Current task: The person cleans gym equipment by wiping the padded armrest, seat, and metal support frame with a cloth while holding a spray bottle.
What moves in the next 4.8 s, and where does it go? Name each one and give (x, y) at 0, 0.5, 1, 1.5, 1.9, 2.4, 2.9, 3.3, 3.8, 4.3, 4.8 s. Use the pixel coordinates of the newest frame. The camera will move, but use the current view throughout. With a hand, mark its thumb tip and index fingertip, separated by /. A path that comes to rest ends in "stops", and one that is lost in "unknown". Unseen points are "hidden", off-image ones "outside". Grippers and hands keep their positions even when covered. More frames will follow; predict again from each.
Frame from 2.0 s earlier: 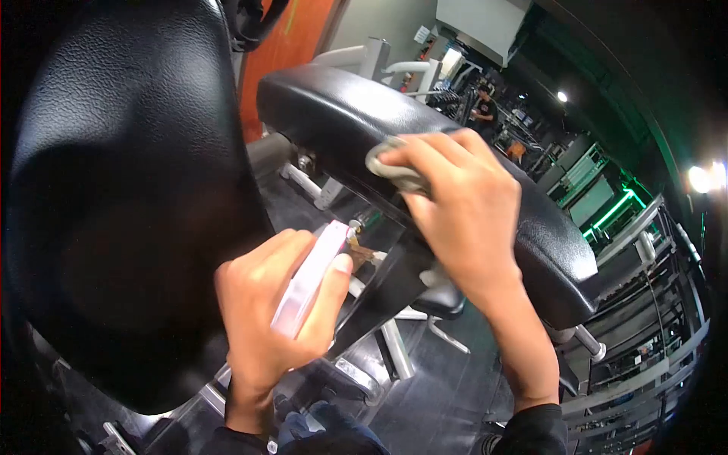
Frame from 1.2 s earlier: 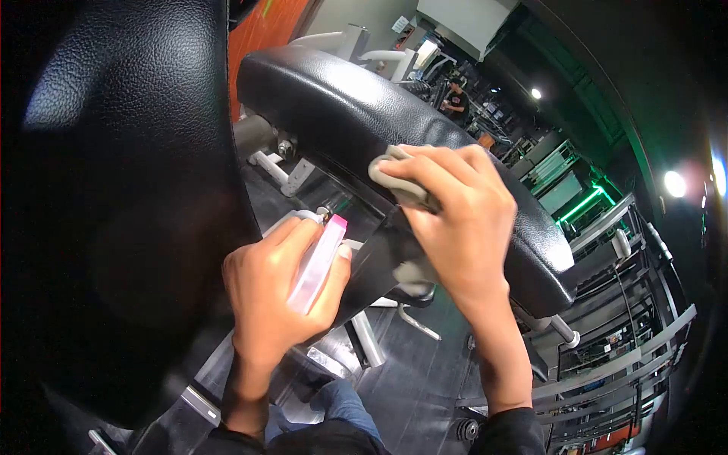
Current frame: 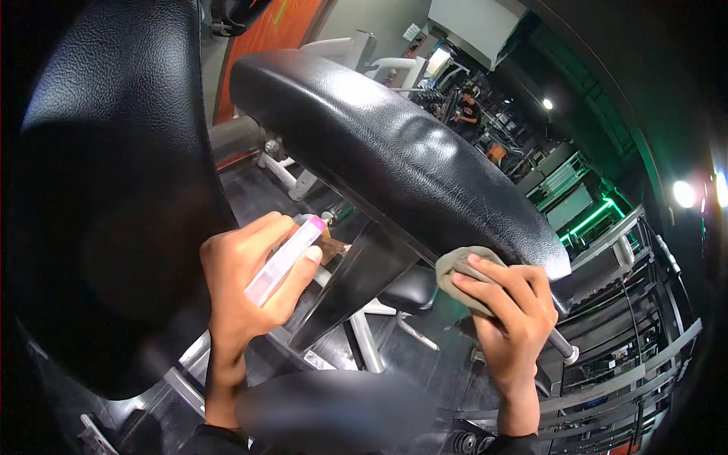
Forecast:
clear spray bottle with pink nozzle: (284, 263) (316, 288) (361, 295) (378, 302) (393, 303) (398, 320) (425, 337) (445, 342) (462, 364) (467, 356) (444, 355)
gray-green cleaning cloth: (469, 276) (414, 243) (481, 238) (537, 317) (474, 294) (515, 289) (524, 336) (551, 312) (492, 373) (520, 347) (532, 340)
left hand: (314, 251)/(306, 243) (350, 281)/(336, 278) (400, 296)/(387, 289) (413, 305)/(402, 299) (428, 307)/(416, 302) (432, 327)/(419, 320) (454, 343)/(441, 335) (476, 342)/(456, 342) (485, 368)/(477, 357) (490, 358)/(471, 354) (472, 354)/(445, 351)
right hand: (473, 298)/(460, 272) (427, 270)/(411, 248) (481, 257)/(478, 227) (518, 320)/(530, 306) (469, 313)/(470, 289) (505, 302)/(518, 279) (507, 340)/(519, 331) (536, 319)/(556, 309) (477, 370)/(495, 369) (504, 339)/(529, 338) (515, 338)/(541, 324)

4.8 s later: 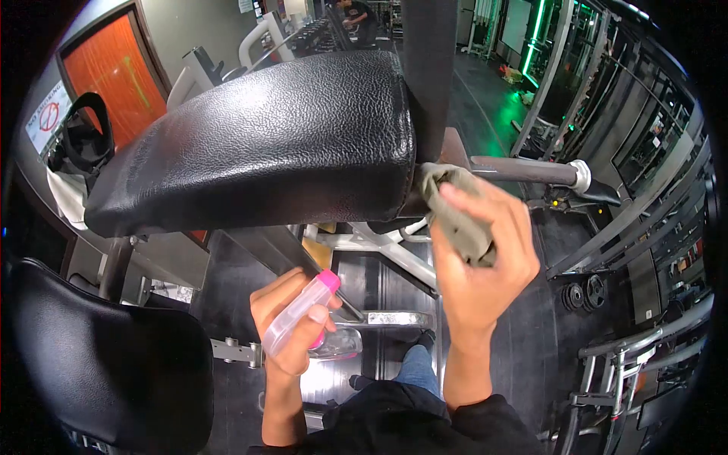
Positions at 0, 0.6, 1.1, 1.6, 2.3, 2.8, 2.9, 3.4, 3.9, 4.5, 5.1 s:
clear spray bottle with pink nozzle: (301, 316) (275, 332) (230, 358) (218, 364) (176, 357) (169, 358) (162, 363) (164, 349) (168, 351) (175, 348) (237, 293)
gray-green cleaning cloth: (457, 210) (394, 245) (346, 245) (338, 241) (256, 247) (225, 244) (186, 245) (164, 244) (147, 246) (234, 259) (329, 295)
left hand: (325, 302)/(332, 299) (276, 316)/(293, 303) (225, 346)/(245, 337) (215, 354)/(233, 339) (168, 347)/(192, 335) (164, 350)/(185, 340) (159, 354)/(177, 344) (167, 342)/(177, 332) (167, 341)/(182, 332) (180, 339)/(184, 329) (244, 279)/(245, 284)
right hand: (434, 221)/(444, 183) (367, 236)/(381, 242) (330, 234)/(328, 234) (324, 236)/(327, 236) (252, 247)/(240, 237) (223, 249)/(211, 243) (192, 251)/(175, 244) (173, 252)/(157, 243) (155, 252)/(139, 242) (234, 262)/(222, 245) (324, 298)/(323, 273)

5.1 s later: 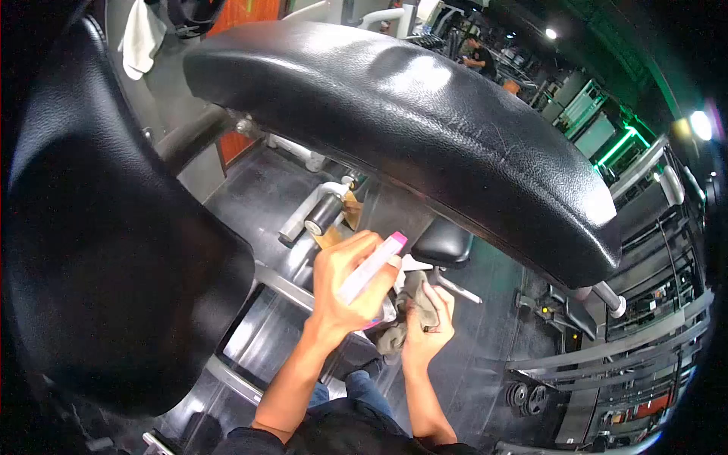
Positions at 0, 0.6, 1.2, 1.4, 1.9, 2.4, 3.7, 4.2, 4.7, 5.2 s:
clear spray bottle with pink nozzle: (371, 270) (267, 287) (264, 293) (262, 296) (263, 301) (267, 300) (272, 302) stops
gray-green cleaning cloth: (415, 305) (404, 271) (390, 231) (382, 218) (363, 216) (391, 230) (362, 284) (351, 268) (314, 232) (351, 246)
left hand: (395, 260)/(384, 264) (299, 270)/(294, 271) (293, 279)/(292, 282) (289, 280)/(288, 288) (291, 291)/(284, 299) (296, 291)/(286, 298) (299, 290)/(288, 293) (297, 291)/(287, 294) (299, 292)/(288, 291) (303, 297)/(294, 293)
right hand: (405, 304)/(423, 284) (393, 269)/(395, 249) (387, 244)/(394, 219) (380, 224)/(389, 199) (361, 224)/(366, 200) (391, 244)/(392, 223) (364, 292)/(357, 280) (357, 279)/(352, 264) (321, 260)/(317, 249) (327, 258)/(331, 256)

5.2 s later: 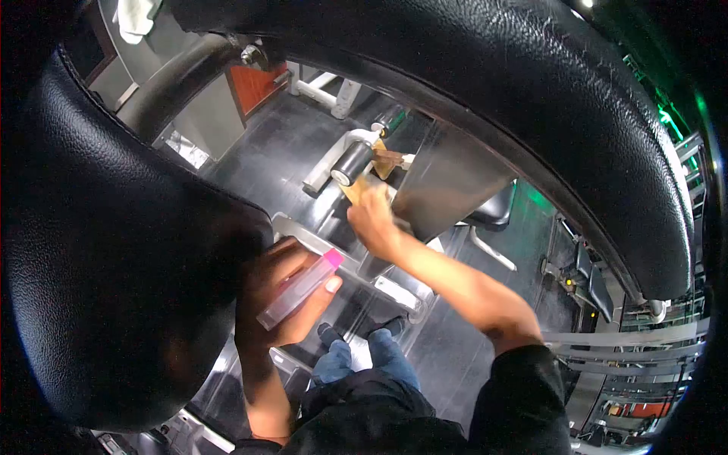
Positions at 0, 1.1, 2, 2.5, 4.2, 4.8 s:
clear spray bottle with pink nozzle: (299, 291) (322, 303) (321, 308) (330, 302) (303, 332) (308, 336)
gray-green cleaning cloth: (387, 202) (417, 226) (406, 263) (401, 263) (362, 259) (364, 260)
left hand: (336, 282)/(324, 273) (349, 295)/(338, 291) (344, 297)/(331, 298) (352, 292)/(341, 294) (314, 318)/(313, 322) (322, 323)/(316, 325)
right hand: (359, 216)/(364, 214) (420, 250)/(412, 235) (420, 249)/(428, 245) (434, 239)/(434, 232) (370, 241)/(361, 240) (374, 246)/(363, 245)

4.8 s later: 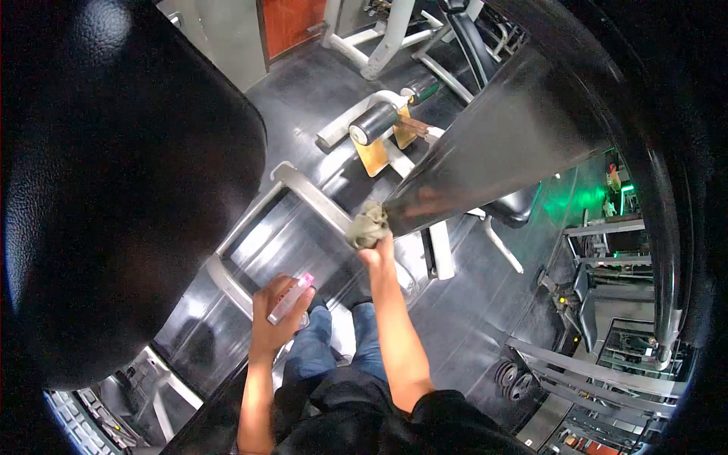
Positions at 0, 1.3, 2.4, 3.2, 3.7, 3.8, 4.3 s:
clear spray bottle with pink nozzle: (290, 300) (345, 376) outside (607, 445) (673, 371) (676, 365) (663, 367)
gray-green cleaning cloth: (369, 225) (388, 308) (529, 419) (690, 311) (695, 227) (697, 220) (683, 254)
left hand: (309, 288)/(302, 289) (354, 353)/(345, 351) outside (632, 429)/(626, 426) unknown
right hand: (382, 212)/(371, 209) (386, 276)/(366, 276) (529, 433)/(515, 428) unknown

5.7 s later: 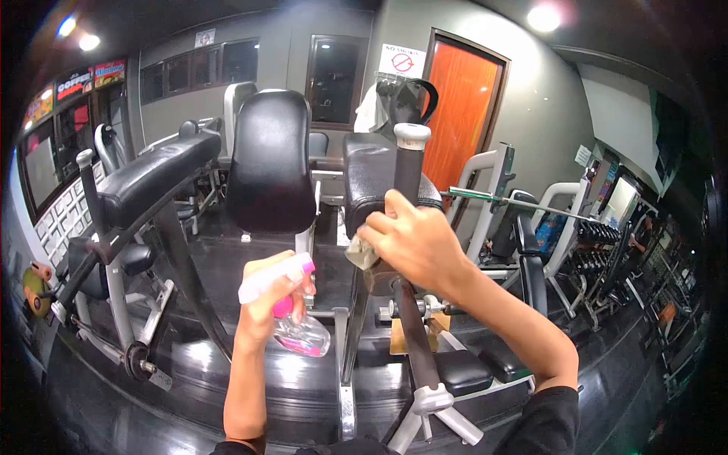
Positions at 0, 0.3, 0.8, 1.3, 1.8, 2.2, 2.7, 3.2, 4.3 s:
clear spray bottle with pink nozzle: (286, 309) (298, 314) (301, 317) (301, 299) (325, 289) (354, 305) (359, 311) stops
gray-green cleaning cloth: (363, 250) (355, 243) (383, 243) (409, 182) (441, 181) (439, 223) (421, 262) (430, 254) (409, 303)
left hand: (293, 274)/(309, 280) (307, 280)/(321, 288) (310, 284)/(324, 294) (315, 266)/(324, 276) (342, 255)/(349, 262) (366, 268)/(384, 268) (368, 279)/(380, 266) (372, 287)/(381, 283) (369, 288)/(378, 291)
right hand: (381, 238)/(384, 235) (376, 238)/(370, 230) (406, 234)/(394, 226) (433, 181)/(408, 166) (423, 177)/(436, 159) (425, 206)/(432, 197) (418, 263)/(419, 245) (419, 252)/(421, 235) (415, 307)/(415, 280)

